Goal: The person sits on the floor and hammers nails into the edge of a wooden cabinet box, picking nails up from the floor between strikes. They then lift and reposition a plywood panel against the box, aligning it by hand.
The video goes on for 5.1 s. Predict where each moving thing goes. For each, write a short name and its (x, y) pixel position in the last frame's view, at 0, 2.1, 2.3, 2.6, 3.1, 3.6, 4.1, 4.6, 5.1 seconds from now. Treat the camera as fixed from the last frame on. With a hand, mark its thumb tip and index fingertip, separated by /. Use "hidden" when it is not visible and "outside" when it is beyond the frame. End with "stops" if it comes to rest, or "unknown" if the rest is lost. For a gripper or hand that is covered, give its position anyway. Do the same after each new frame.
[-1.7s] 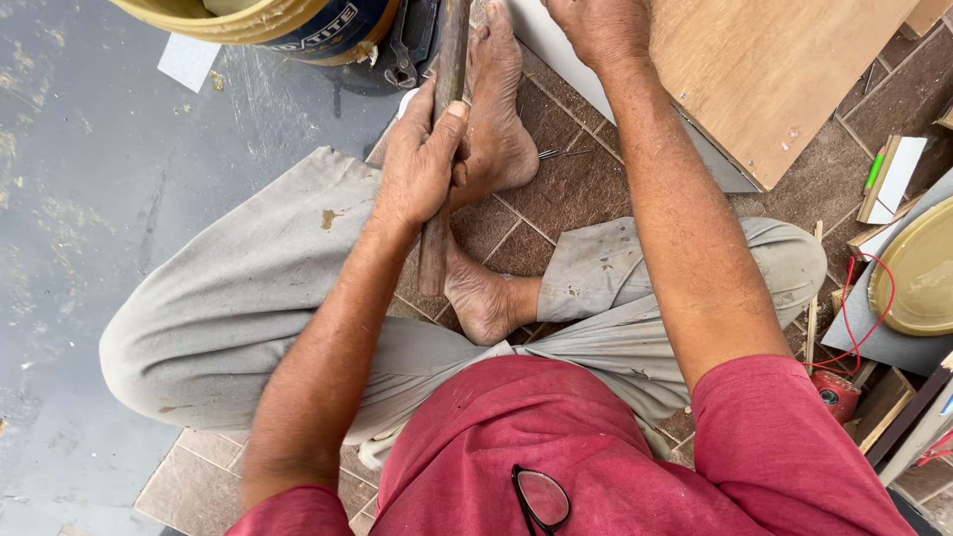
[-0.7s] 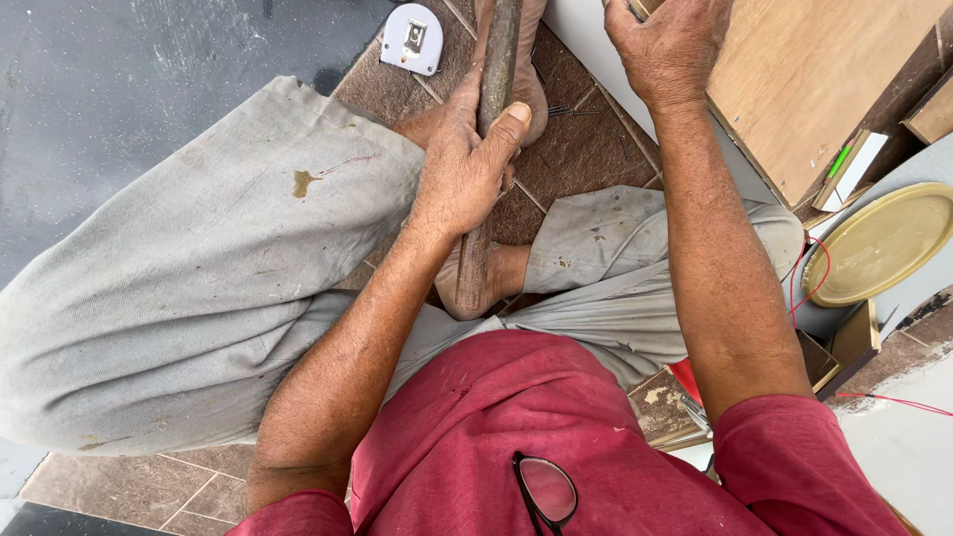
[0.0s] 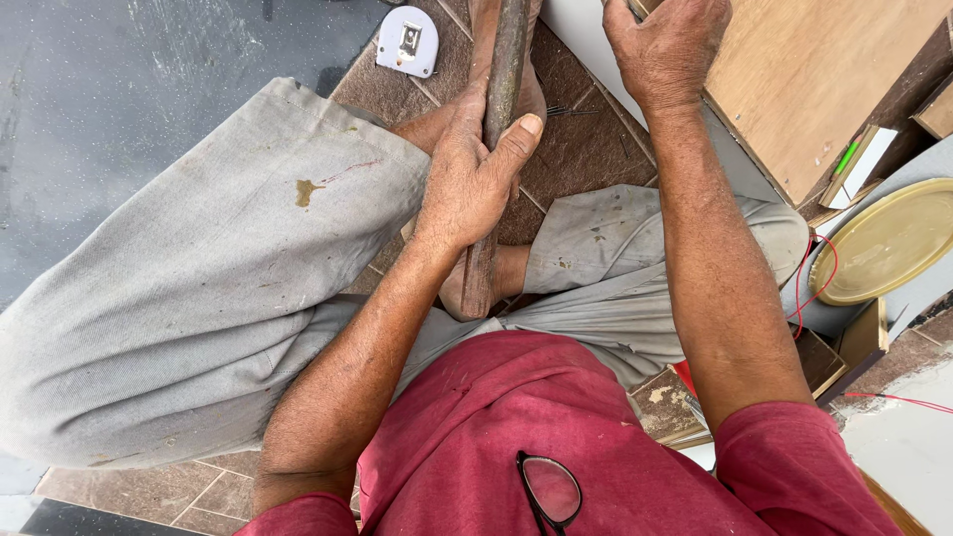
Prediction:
wooden-handled hammer: (505, 82) outside (569, 68) outside outside (603, 29) (536, 77) (543, 13) (496, 49)
plywood cabinet box with white sides: (797, 74) (873, 70) stops
left hand: (536, 122)/(503, 62) (758, 138)/outside (632, 83)/outside (653, 101)/outside (627, 96)/(597, 29) (633, 143)/(656, 8) (589, 97)/(561, 47) (568, 90)/(538, 29) (517, 135)/(497, 124)

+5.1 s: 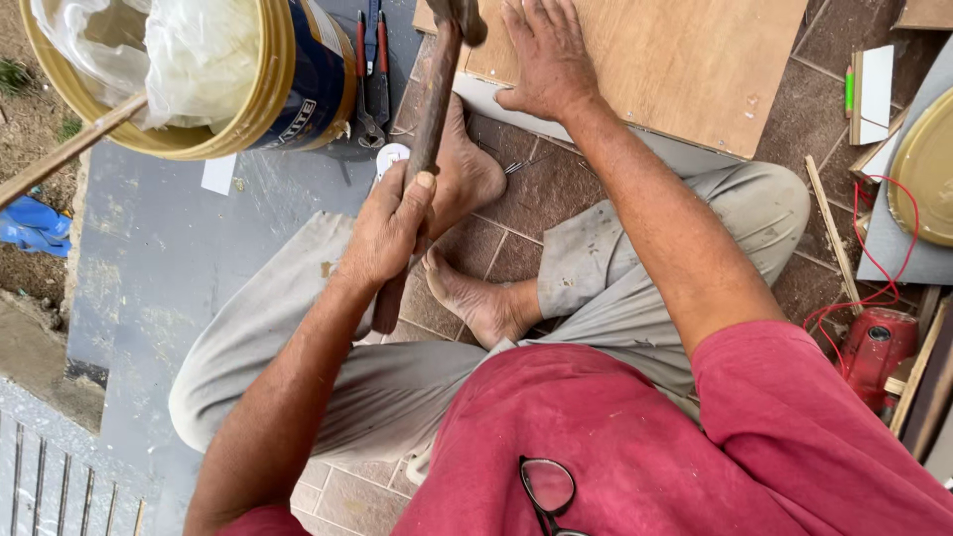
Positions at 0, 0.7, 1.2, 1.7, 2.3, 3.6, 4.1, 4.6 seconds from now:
wooden-handled hammer: (426, 146) (538, 241) (538, 241) (538, 241) (538, 241) (552, 238) (551, 240) (509, 259)
plywood cabinet box with white sides: (640, 52) (632, 12) (620, 31) (644, 64) (677, 52) stops
left hand: (434, 191)/(434, 190) (490, 122)/(488, 122) (486, 43)/(465, 25) (507, 74)/(484, 60) (536, 158)/(536, 153) (518, 274)/(519, 251) (518, 266)/(523, 246) (504, 298)/(490, 271)
right hand: (501, 95)/(508, 2) (659, 135)/(700, 68) (699, 140)/(752, 72) (722, 118)/(771, 63) (606, 175)/(603, 157) (521, 61)/(528, 57) (517, 64)/(515, 54) (514, 68)/(508, 37)

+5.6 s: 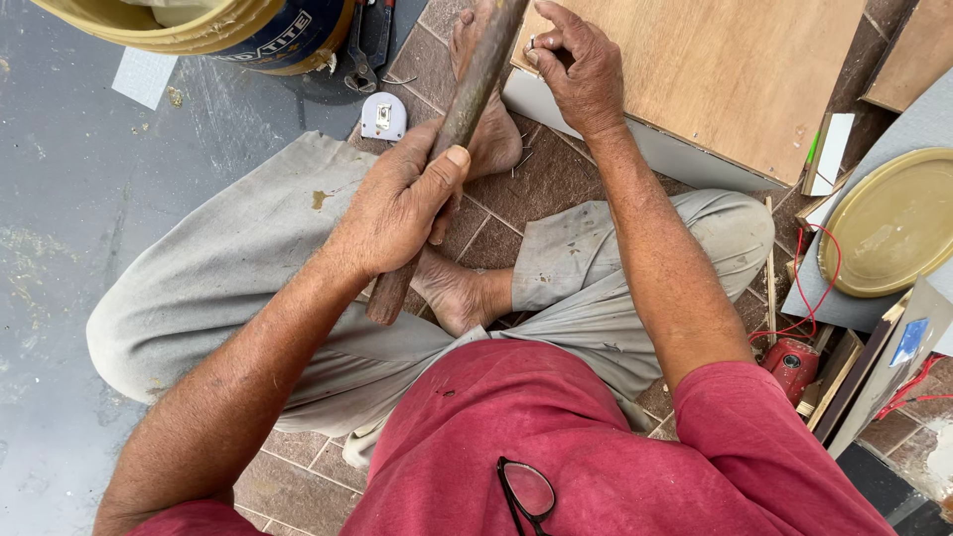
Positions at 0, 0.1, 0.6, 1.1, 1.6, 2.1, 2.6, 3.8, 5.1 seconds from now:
wooden-handled hammer: (462, 119) (449, 102) (451, 102) (421, 118) (469, 123) (454, 125) (469, 126) (387, 65) (483, 124)
left hand: (459, 158)/(464, 133) (454, 149)/(456, 120) (451, 152)/(451, 114) (423, 157)/(434, 166) (457, 170)/(460, 150) (440, 163)/(451, 165) (453, 178)/(456, 179) (427, 181)/(421, 156) (463, 192)/(435, 136)
right hand: (529, 53)/(541, 5) (528, 53)/(540, 6) (528, 56)/(539, 8) (561, 3)/outside (515, 19)/(518, 19) (507, 19)/(519, 28) (513, 28)/(515, 23) (510, 38)/(516, 33) outside/(517, 11)

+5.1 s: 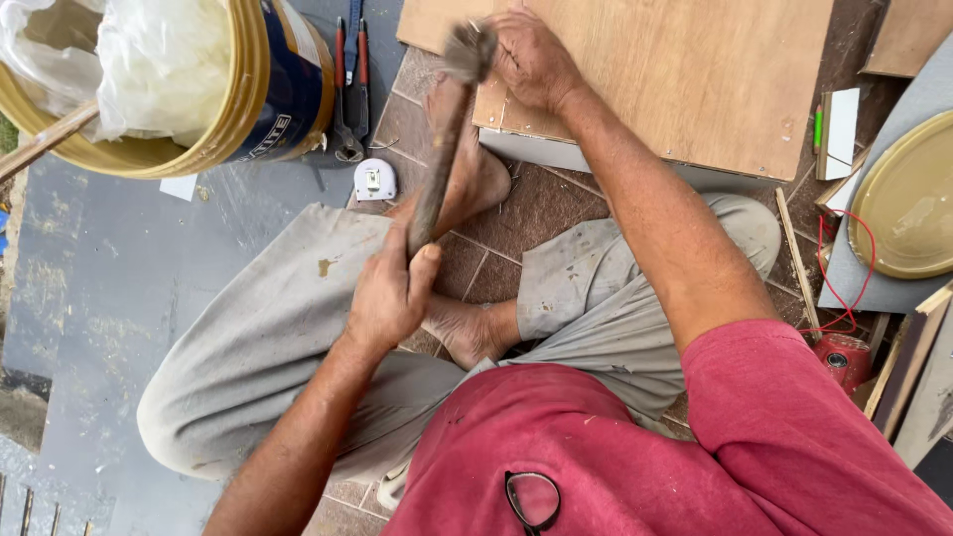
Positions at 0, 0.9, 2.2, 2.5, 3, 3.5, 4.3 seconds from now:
wooden-handled hammer: (433, 191) (423, 172) (334, 282) stops
plywood cabinet box with white sides: (655, 60) (655, 60) (655, 60) (717, 33) (679, 4) outside (608, 71)
left hand: (428, 252)/(400, 203) (416, 223)/(406, 209) (370, 257)/(370, 221) (373, 201)/(369, 165) (478, 157)/(481, 162) (452, 151)/(469, 165) (453, 214)/(464, 193)
right hand: (475, 46)/(478, 60) (506, 10)/(493, 4) (903, 118)/(901, 96) (790, 103)/(757, 89) (758, 46)/(704, 34) (740, 55)/(706, 13) (707, 280)/(702, 188)

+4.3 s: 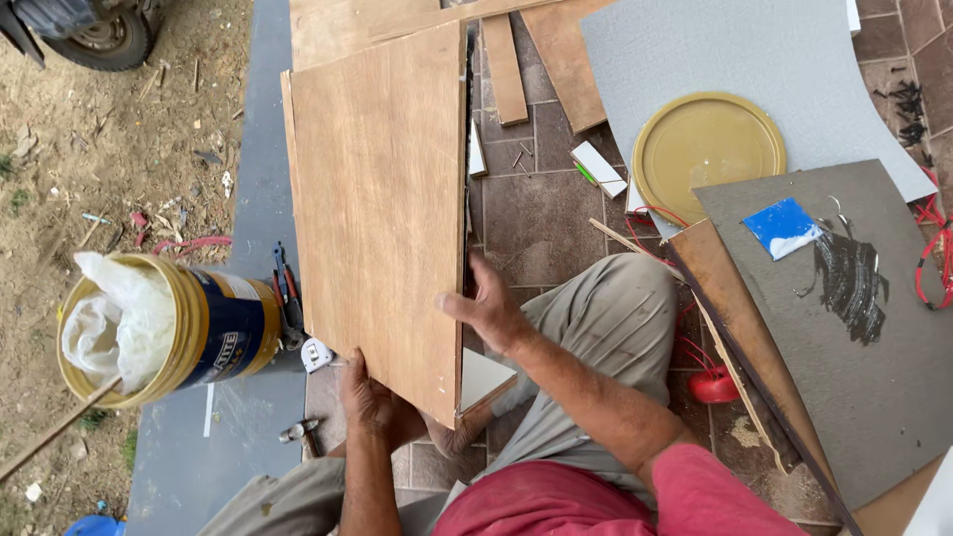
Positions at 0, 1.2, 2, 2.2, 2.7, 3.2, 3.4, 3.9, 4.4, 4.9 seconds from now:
plywood cabinet box with white sides: (380, 223) (390, 262) (377, 216) (358, 186) (388, 194) (430, 180) (439, 183) (431, 229) (445, 228) (436, 231)
left hand: (356, 351)/(372, 337) (361, 346)/(361, 344) (324, 321)/(319, 315) (288, 277)/(287, 276) (297, 238)/(279, 243) (318, 201)/(283, 186) (327, 201)/(296, 185) unknown
right hand: (441, 298)/(440, 251) (449, 278)/(444, 237) (470, 275)/(462, 250) (453, 306)/(449, 275) (432, 308)/(431, 290) (507, 260)/(507, 235) (524, 263)/(519, 244) (515, 266)/(511, 257) (508, 251)/(497, 247) (483, 252)/(477, 256)

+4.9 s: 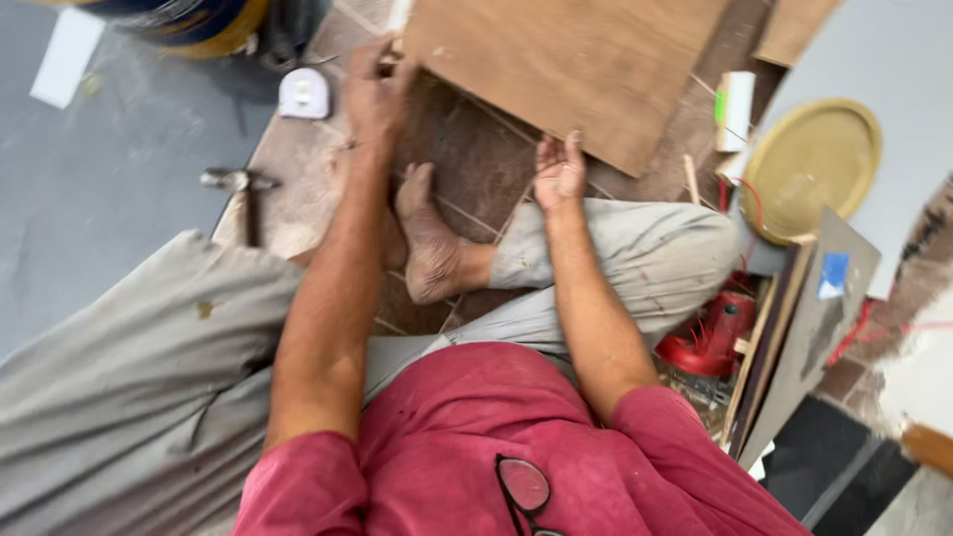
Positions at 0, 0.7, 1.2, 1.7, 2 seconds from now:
plywood cabinet box with white sides: (566, 52) (538, 49) (530, 38) outside outside
left hand: (418, 50)/(392, 17) (523, 95)/(510, 89) (503, 93)/(498, 100) (365, 45)/(372, 49) (333, 33)/(352, 34)
right hand: (578, 114)/(564, 111) (576, 122)/(561, 123) (554, 162)/(546, 153) (477, 211)/(472, 198) (594, 148)/(552, 120)

